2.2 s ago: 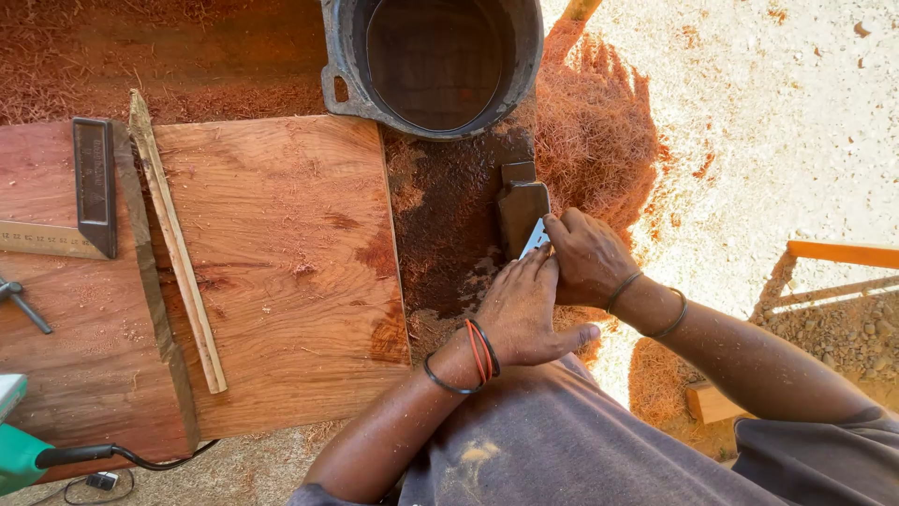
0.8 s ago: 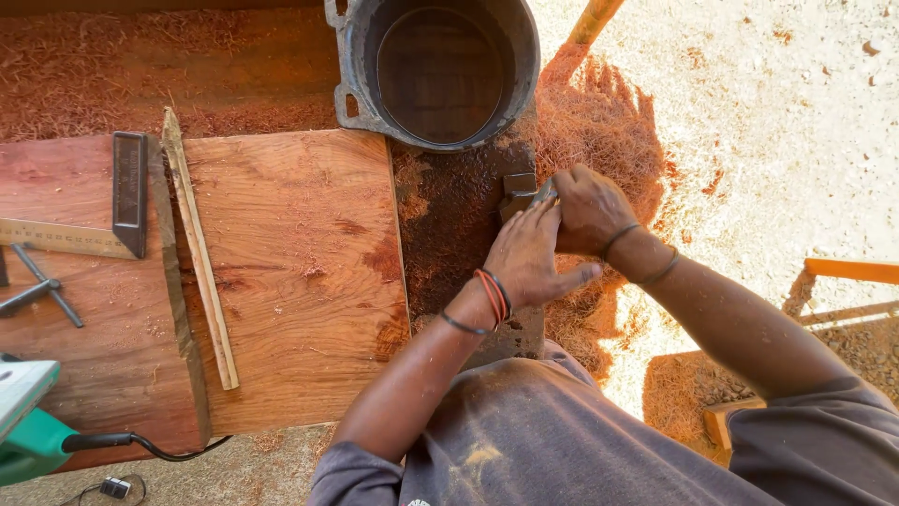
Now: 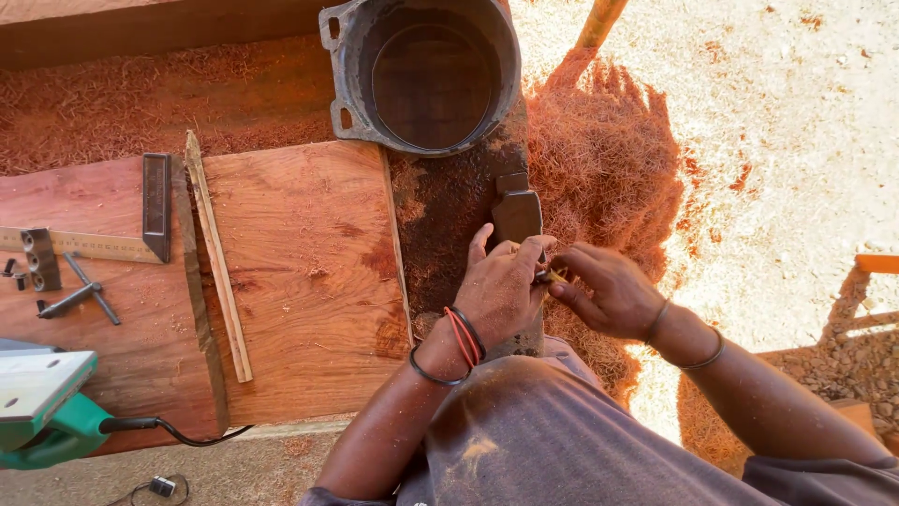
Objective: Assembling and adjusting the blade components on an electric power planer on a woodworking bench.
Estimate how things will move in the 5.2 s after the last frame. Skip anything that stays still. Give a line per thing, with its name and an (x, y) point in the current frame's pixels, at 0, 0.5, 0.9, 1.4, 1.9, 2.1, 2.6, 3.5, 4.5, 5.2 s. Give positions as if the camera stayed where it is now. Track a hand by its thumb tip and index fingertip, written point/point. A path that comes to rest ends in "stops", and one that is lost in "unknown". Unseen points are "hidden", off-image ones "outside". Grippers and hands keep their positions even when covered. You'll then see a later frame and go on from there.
planer blade with brass-coloured holder: (549, 274) (560, 278) (545, 263) (539, 233) (531, 205) (530, 191) (539, 225) (542, 160) (570, 337) (566, 350)
left hand: (544, 290)/(550, 241) (529, 276)/(497, 198) (506, 257)/(482, 189) (506, 257)/(484, 188) (502, 256)/(481, 188) (502, 256)/(480, 189) (501, 256)/(479, 188) (503, 259)/(478, 197) (518, 407)/(510, 345) (521, 407)/(510, 350)
right hand: (551, 288)/(552, 268) (568, 255)/(569, 273) (546, 241)/(555, 256) (539, 211)/(553, 227) (534, 183)/(543, 193) (530, 170)/(543, 185) (543, 199)/(545, 213) (553, 130)/(556, 157) (577, 353)/(571, 325) (577, 369)/(565, 338)

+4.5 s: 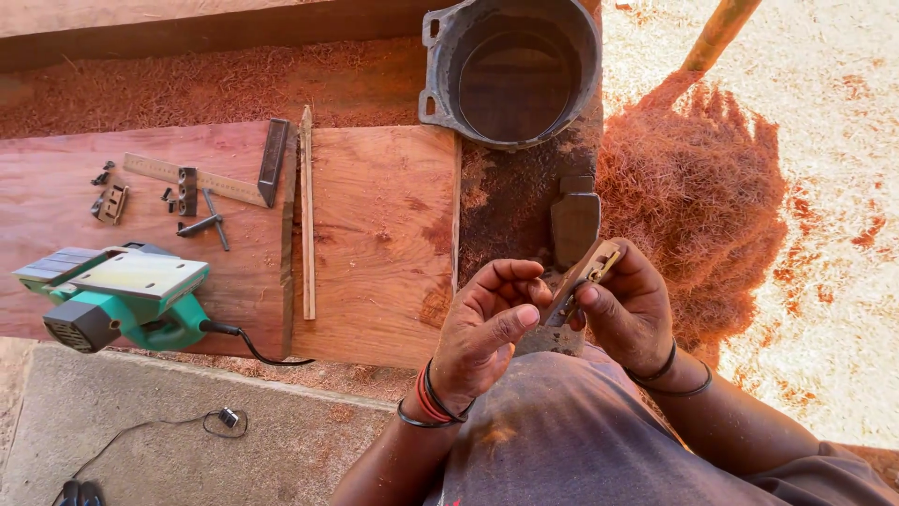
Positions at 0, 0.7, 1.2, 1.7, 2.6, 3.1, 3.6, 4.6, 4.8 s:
planer blade with brass-coloured holder: (586, 278) (579, 286) (572, 291) (497, 320) (230, 360) (174, 237) (143, 216) (174, 213) (153, 214)
left hand: (530, 312)/(534, 270) (532, 316)/(533, 278) (523, 316)/(528, 279) (486, 362)/(468, 320) (207, 430)/(198, 379) (303, 475)/(309, 472) unknown
right hand: (589, 289)/(588, 272) (585, 299)/(581, 280) (579, 303)/(577, 285) (507, 330)/(505, 315) (240, 392)/(224, 327) (169, 278)/(185, 222) (122, 240)/(165, 204) (138, 228)/(205, 198) (123, 237)/(177, 199)

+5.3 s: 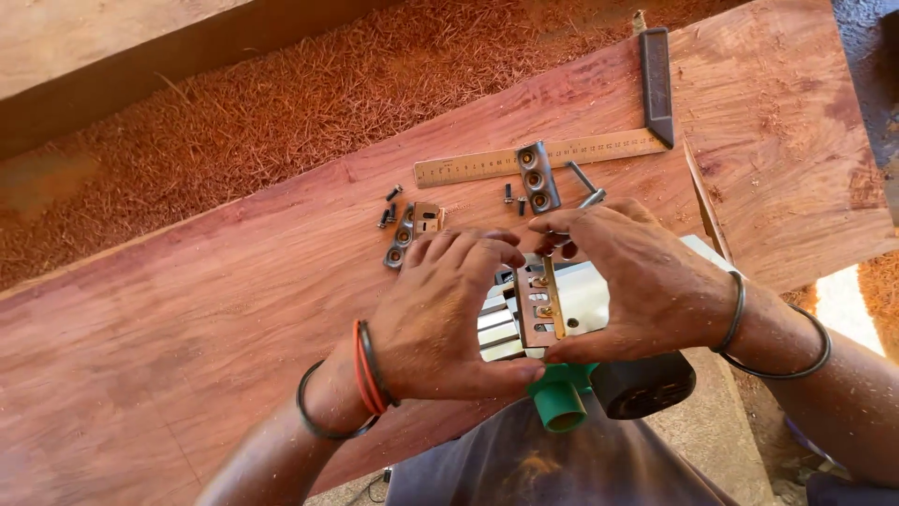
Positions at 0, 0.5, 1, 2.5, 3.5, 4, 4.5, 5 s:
planer blade with brass-coloured holder: (538, 301) (534, 304) (515, 301) (441, 310) (437, 314) (431, 314) (430, 316) (464, 328)
left hand: (536, 371)/(513, 250) (536, 355)/(524, 251) (505, 351)/(500, 269) (434, 364)/(424, 279) (433, 371)/(418, 284) (426, 373)/(419, 285) (425, 371)/(418, 284) (453, 382)/(457, 292)
right hand: (554, 357)/(535, 220) (548, 360)/(530, 222) (600, 341)/(585, 245) (549, 406)/(527, 327) (563, 438)/(496, 353) (556, 386)/(517, 288) (566, 406)/(537, 325) (541, 379)/(546, 329)

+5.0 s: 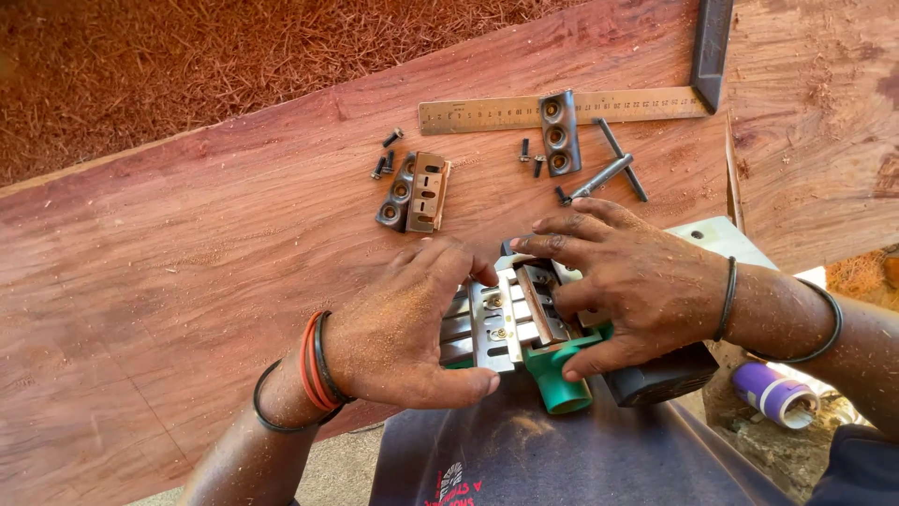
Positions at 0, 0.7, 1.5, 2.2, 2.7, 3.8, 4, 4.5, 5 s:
planer blade with brass-coloured holder: (494, 322) (488, 314) (500, 302) (547, 303) (529, 295) (540, 307) stops
left hand: (480, 382)/(487, 279) (471, 373)/(478, 275) (490, 355)/(493, 261) (541, 351)/(522, 269) (522, 347)/(504, 261) (531, 353)/(523, 275) (532, 350)/(519, 273) (533, 348)/(522, 279) (538, 351)/(532, 273)
right hand: (571, 379)/(577, 323) (569, 371)/(569, 313) (566, 368)/(539, 294) (679, 331)/(673, 235) (652, 378)/(620, 280) (659, 340)/(631, 230) (661, 336)/(636, 228) stops

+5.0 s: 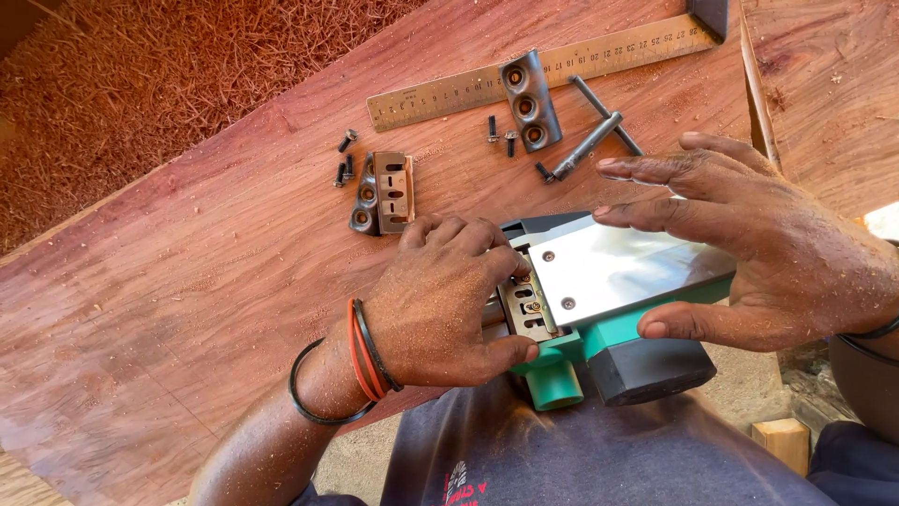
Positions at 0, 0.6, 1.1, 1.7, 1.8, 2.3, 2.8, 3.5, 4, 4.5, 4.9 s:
planer blade with brass-coloured holder: (527, 305) (527, 305) (528, 301) (519, 306) (517, 308) (528, 308) (530, 302) (554, 292) stops
dark three-hole clamp plate: (530, 101) (530, 101) (530, 101) (530, 101) (530, 101) (530, 101) (530, 101) (530, 101) (541, 98) (544, 100) (573, 182)
left hand: (525, 359)/(516, 275) (525, 362)/(512, 288) (513, 397)/(519, 285) (499, 400)/(510, 287) (492, 404)/(502, 285) (457, 402)/(455, 289) (521, 403)/(522, 304) (538, 416)/(553, 300) (532, 409)/(538, 291) (527, 408)/(532, 281) (531, 408)/(537, 302)
right hand: (647, 334)/(608, 216) (652, 334)/(609, 215) (610, 381)/(561, 295) (573, 376)/(534, 332) (576, 373)/(534, 332) (578, 375)/(546, 331) (581, 380)/(556, 325) (653, 260)/(638, 195) (571, 138)/(547, 46) (557, 145)/(546, 44) (609, 233)/(560, 121)

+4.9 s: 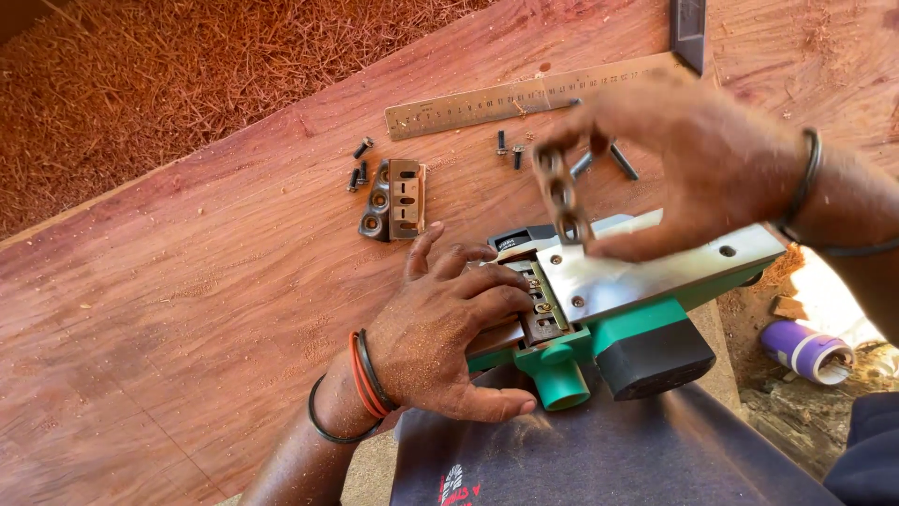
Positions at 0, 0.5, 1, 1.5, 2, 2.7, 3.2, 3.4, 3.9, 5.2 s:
dark three-hole clamp plate: (562, 195) (540, 300) stops
left hand: (523, 409)/(527, 308) (516, 413)/(526, 308) (515, 408)/(515, 302) (519, 407)/(529, 289) (519, 401)/(528, 306) (531, 344)/(508, 269) (534, 344)/(501, 272) (537, 344)/(498, 269) (555, 363)/(532, 284) (535, 427)/(528, 289)
right hand: (594, 242)/(549, 139) (584, 350)/(536, 257) (583, 353)/(533, 260) (580, 344)/(532, 257) (583, 347)/(532, 260) (580, 350)/(525, 262) (579, 350)/(530, 260) stops

